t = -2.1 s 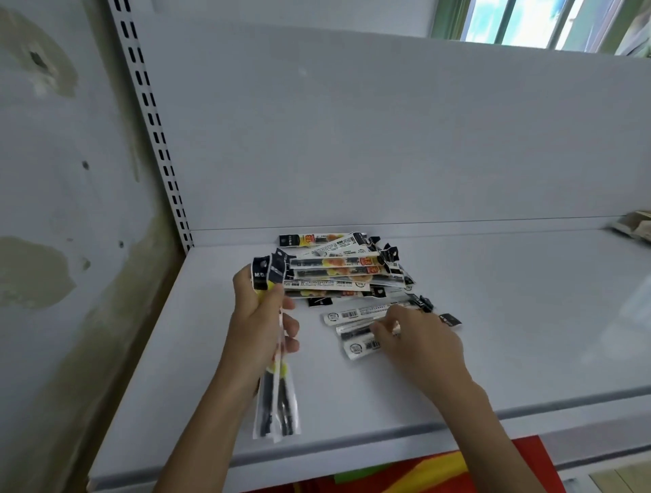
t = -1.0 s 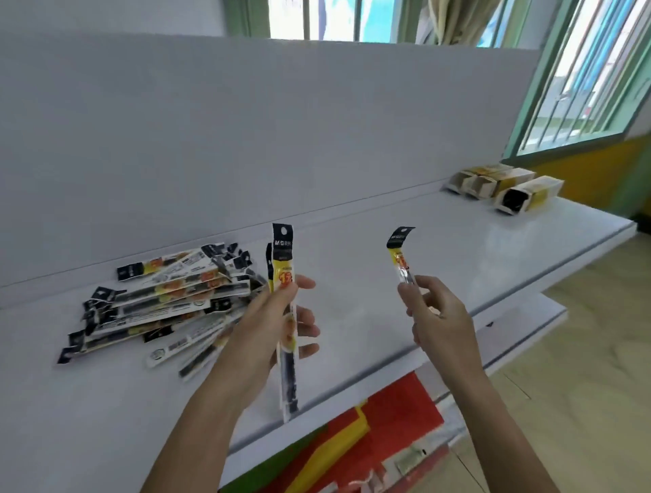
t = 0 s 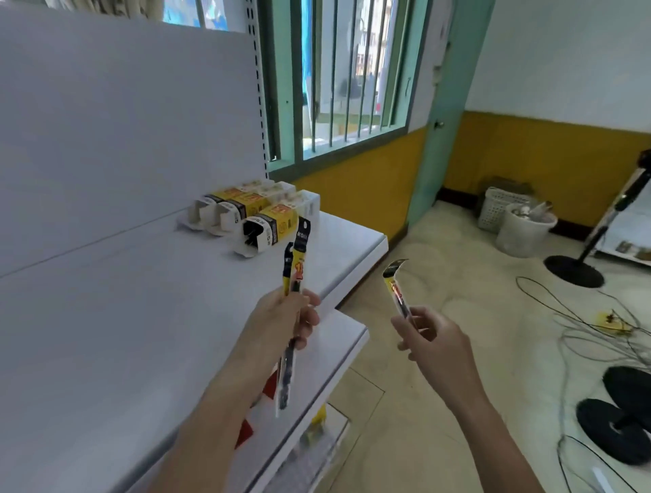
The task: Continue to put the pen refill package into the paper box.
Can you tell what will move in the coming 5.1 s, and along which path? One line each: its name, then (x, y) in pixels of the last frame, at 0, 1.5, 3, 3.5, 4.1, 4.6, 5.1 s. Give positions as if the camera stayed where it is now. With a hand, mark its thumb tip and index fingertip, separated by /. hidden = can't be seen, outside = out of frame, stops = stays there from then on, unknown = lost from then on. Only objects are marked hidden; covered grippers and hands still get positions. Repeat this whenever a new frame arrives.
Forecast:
bunch of pen refill packages: (291, 310) (281, 160) (327, 111) (340, 97) (353, 84) stops
single pen refill package: (400, 301) (360, 67) hidden (342, 149) (310, 123) (316, 123) (321, 125)
yellow and white paper box: (278, 223) (326, 168) (345, 164) (338, 172) (330, 170) (330, 167) (333, 165)
left hand: (301, 300)/(319, 305) (287, 146)/(294, 145) (324, 131)/(332, 141) (315, 140)/(309, 153) (307, 126)/(303, 130) (320, 139)/(315, 129) (318, 142)/(314, 112)
right hand: (393, 316)/(395, 319) (356, 75)/(353, 70) (341, 122)/(334, 122) unknown

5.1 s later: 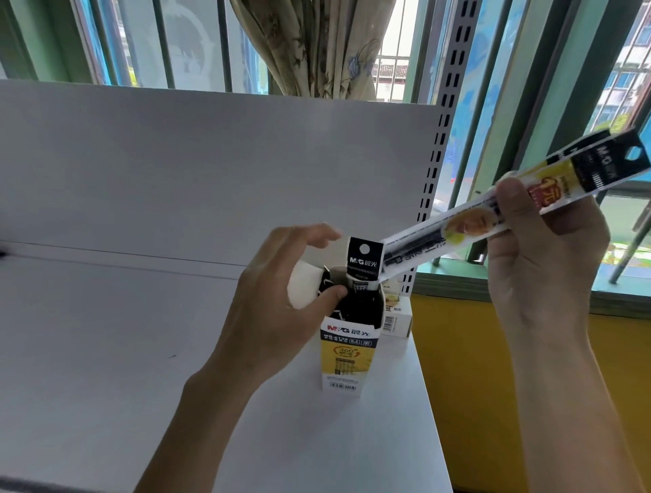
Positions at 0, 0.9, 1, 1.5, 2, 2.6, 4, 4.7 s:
bunch of pen refill packages: (514, 206) (492, 205) (475, 210) (407, 234) (376, 260) hidden hidden hidden
single pen refill package: (364, 262) (385, 282) (385, 279) (384, 274) hidden hidden hidden hidden
yellow and white paper box: (349, 340) (361, 337) (361, 336) (367, 333) (362, 329) (355, 332) (326, 334) hidden
left hand: (343, 287)/(348, 237) (362, 287)/(372, 286) (361, 285)/(375, 286) (367, 277)/(368, 260) (351, 272)/(358, 259) (354, 279)/(358, 260) (271, 323)/(260, 301) outside
right hand: (510, 188)/(525, 177) (455, 201)/(489, 185) (406, 225)/(453, 200) (369, 242)/(381, 229) (376, 262)/(370, 247) (365, 273)/(347, 291) (336, 345)/(338, 301) outside

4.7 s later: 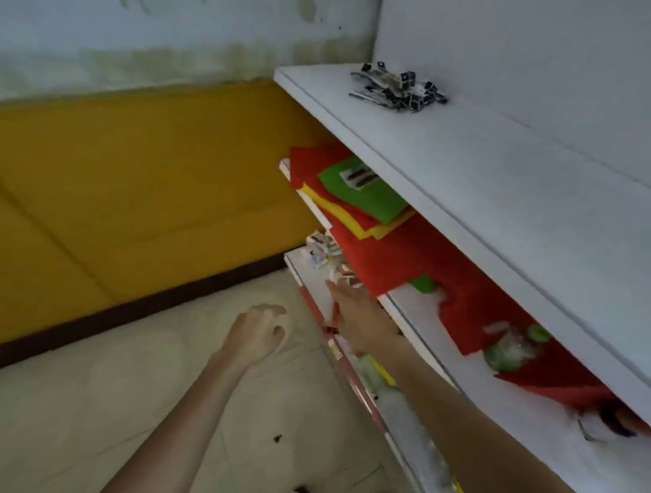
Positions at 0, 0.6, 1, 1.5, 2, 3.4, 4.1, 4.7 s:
pair of pen refill packages: hidden hidden hidden hidden (333, 69) (356, 91) (340, 61) (343, 49)
left hand: (279, 321)/(284, 304) (184, 326)/(181, 321) (170, 234)/(171, 233) (189, 192)/(191, 201) (254, 97)/(262, 100) (353, 97)/(366, 95) (345, 73)/(344, 75) (348, 53)/(344, 72)
right hand: (340, 308)/(329, 280) (220, 274)/(220, 263) (222, 236)/(226, 231) (228, 170)/(237, 177) (263, 94)/(272, 99) (366, 95)/(366, 88) (349, 66)/(352, 60) (385, 73)/(396, 77)

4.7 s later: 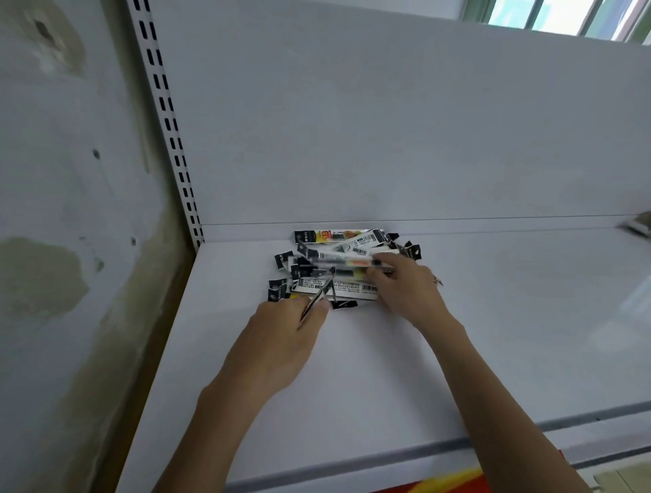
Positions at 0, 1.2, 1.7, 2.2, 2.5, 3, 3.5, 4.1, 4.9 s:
pair of pen refill packages: (316, 299) outside outside outside outside outside outside outside outside
single pen refill package: (344, 258) outside outside outside outside outside outside outside outside
left hand: (324, 294)/(312, 322) outside outside outside outside outside outside outside outside
right hand: (367, 266)/(368, 257) outside outside outside outside outside outside outside outside

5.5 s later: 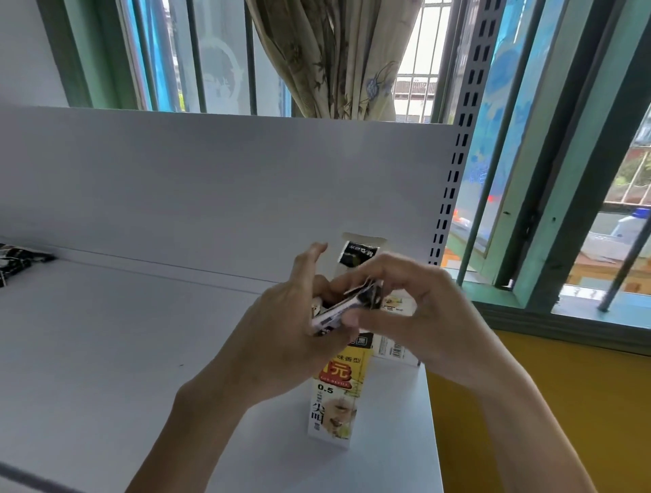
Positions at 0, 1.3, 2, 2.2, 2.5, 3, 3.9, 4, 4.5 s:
yellow and white paper box: (341, 368) (354, 368) (343, 366) (344, 366) (344, 363) (355, 368) (310, 348) (309, 357) (326, 347)
pair of pen refill packages: (344, 308) (376, 264) (344, 264) (342, 282) (342, 271) hidden hidden hidden hidden
left hand: (363, 322)/(338, 228) (398, 336)/(373, 266) (378, 341)/(344, 285) (376, 339)/(342, 276) (375, 336)/(344, 274) (382, 340)/(357, 275) (278, 301)/(239, 302) (267, 319)/(239, 328) (250, 405)/(238, 385)
right hand: (338, 317)/(338, 293) (368, 270)/(355, 254) (361, 263)/(344, 238) (359, 283)/(347, 291) (360, 284)/(351, 246) (326, 307)/(334, 310) (327, 414)/(349, 328) (334, 408)/(344, 340) (370, 376)/(376, 336)

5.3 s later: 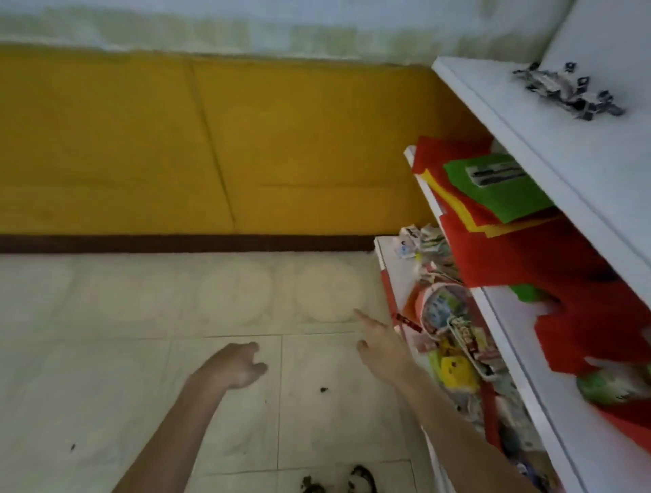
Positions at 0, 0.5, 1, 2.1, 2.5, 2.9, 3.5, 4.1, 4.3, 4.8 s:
single pen refill package: hidden hidden hidden hidden hidden (523, 87) (502, 64) (490, 60) (486, 54) (481, 55)
single pen refill package: hidden hidden hidden hidden hidden hidden hidden (495, 52) (501, 64) (505, 44)
left hand: (268, 361)/(258, 340) (272, 288)/(265, 277) (294, 217)/(286, 215) (412, 85)/(412, 86) (481, 32)/(492, 31) (499, 68)/(507, 71) (508, 54)/(508, 57) (509, 49)/(517, 33) (505, 42)/(519, 22) (502, 49)/(517, 28)
right hand: (361, 339)/(354, 304) (326, 272)/(322, 248) (337, 191)/(338, 183) (416, 80)/(419, 82) (511, 46)/(517, 42) (528, 93)/(535, 91) (505, 69)/(508, 65) (489, 56)/(487, 53) (518, 62)/(515, 43) (522, 78)/(533, 71)

